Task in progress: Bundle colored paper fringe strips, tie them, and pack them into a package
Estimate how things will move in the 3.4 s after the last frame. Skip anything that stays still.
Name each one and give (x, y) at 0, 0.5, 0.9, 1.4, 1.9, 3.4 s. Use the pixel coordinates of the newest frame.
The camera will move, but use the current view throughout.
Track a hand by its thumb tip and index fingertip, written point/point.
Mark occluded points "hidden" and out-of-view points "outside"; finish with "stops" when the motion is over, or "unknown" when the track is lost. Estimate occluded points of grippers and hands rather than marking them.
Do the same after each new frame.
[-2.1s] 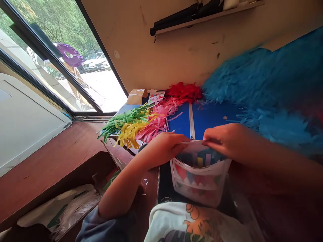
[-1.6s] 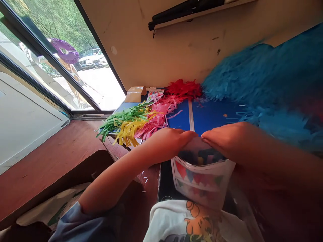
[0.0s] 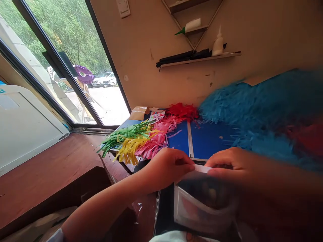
clear plastic package with white card and colorful contents: (204, 197) (207, 204) (211, 206) (211, 210) (201, 205) (196, 196)
left hand: (193, 168)/(194, 171) (193, 176)/(197, 181) (196, 180)/(196, 186) (194, 183)/(193, 191) (185, 178)/(186, 185) (181, 188)/(166, 171)

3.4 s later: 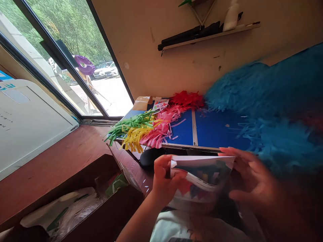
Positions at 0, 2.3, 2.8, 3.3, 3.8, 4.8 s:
clear plastic package with white card and colorful contents: (199, 180) (194, 195) (190, 198) (196, 197) (192, 196) (202, 193)
left hand: (184, 173)/(169, 157) (166, 173)/(179, 173) (166, 203)/(178, 183) (164, 195)/(173, 186) (172, 191)/(171, 190) (201, 225)/(211, 182)
right hand: (228, 185)/(227, 148) (225, 187)/(220, 181) unknown

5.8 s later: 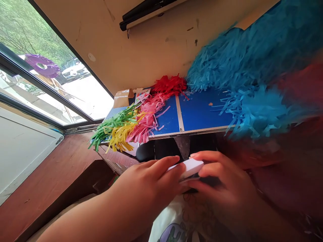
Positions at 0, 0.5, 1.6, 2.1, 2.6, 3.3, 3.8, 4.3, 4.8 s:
clear plastic package with white card and colorful contents: (189, 176) (193, 173) (191, 173) (192, 170) (192, 177) (195, 181) (189, 184) (189, 182) (185, 179)
left hand: (185, 183)/(185, 172) (190, 177)/(200, 165) (185, 176)/(195, 168) (180, 175)/(189, 167) (180, 178)/(193, 171) (185, 185)/(199, 173) (186, 188)/(199, 175) (181, 186)/(188, 177) (177, 186)/(184, 180)
right hand: (194, 181)/(198, 179) (192, 181)/(197, 177) (188, 179)/(200, 165) (186, 176)/(195, 166) (203, 179)/(200, 168) (185, 188)/(190, 177) (188, 192)/(185, 184) (196, 192)/(189, 184) (192, 183)/(186, 181)

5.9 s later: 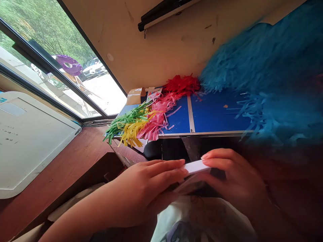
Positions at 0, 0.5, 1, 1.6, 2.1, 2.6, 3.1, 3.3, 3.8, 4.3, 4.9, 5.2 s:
clear plastic package with white card and colorful contents: (194, 177) (182, 176) (180, 181) (174, 178) (179, 177) (177, 177) (177, 178) (176, 178) (176, 180) (189, 174) (192, 177) (189, 180)
left hand: (174, 192)/(188, 175) (156, 183)/(167, 170) (150, 183)/(161, 174) (145, 185)/(155, 175) (150, 189)/(158, 180) (148, 188)/(157, 180) (149, 189)/(157, 181) (151, 191)/(158, 179) (150, 192)/(154, 180) (181, 174)/(188, 166) (183, 180)/(190, 169) (182, 184)/(190, 173)
right hand: (202, 170)/(203, 164) (204, 168)/(197, 157) (204, 176)/(197, 167) (199, 179)/(197, 175) (204, 176)/(205, 172) (201, 173)/(207, 167) (199, 172)/(202, 168) (200, 173)/(203, 163) (209, 170)/(204, 164) (205, 173)/(193, 165) (200, 183)/(196, 184) (200, 183)/(197, 180)

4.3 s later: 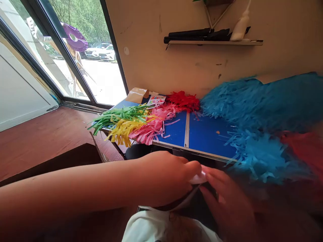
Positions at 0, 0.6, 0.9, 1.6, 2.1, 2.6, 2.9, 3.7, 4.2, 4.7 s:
clear plastic package with white card and colorful contents: (192, 188) (193, 192) (192, 194) (197, 198) (196, 193) (190, 192) (196, 197) (187, 197) (185, 200) (190, 199)
left hand: (184, 186)/(192, 180) (185, 194)/(192, 183) (187, 197)/(193, 187) (189, 207)/(203, 191) (188, 196)/(199, 183) (182, 198)/(196, 185) (172, 203)/(194, 192) (175, 207)/(189, 189) (172, 202)/(188, 190) (182, 204)/(188, 181)
right hand: (206, 191)/(199, 180) (199, 199)/(197, 200) (201, 199)/(199, 196) (206, 196)/(208, 197) (202, 192)/(207, 185) (193, 189)/(195, 194) (201, 195)/(207, 192) (193, 209)/(190, 194) (204, 208)/(198, 204) (204, 206)/(200, 202)

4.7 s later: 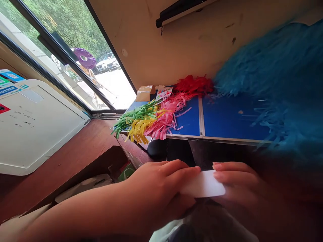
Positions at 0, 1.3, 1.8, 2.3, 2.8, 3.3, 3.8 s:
clear plastic package with white card and colorful contents: (203, 192) (208, 194) (199, 190) (199, 197) (209, 187) (205, 188) (202, 192)
left hand: (193, 197)/(199, 173) (186, 188)/(196, 179) (177, 183)/(195, 170) (189, 190)/(200, 171) (189, 185)/(223, 175) (183, 182)/(213, 180) (193, 221)/(213, 185)
right hand: (221, 198)/(214, 195) (229, 184)/(222, 175) (211, 175)/(205, 176) (217, 185)/(205, 186) (235, 194)/(230, 191) (233, 187)/(229, 188) (232, 182)/(224, 180)

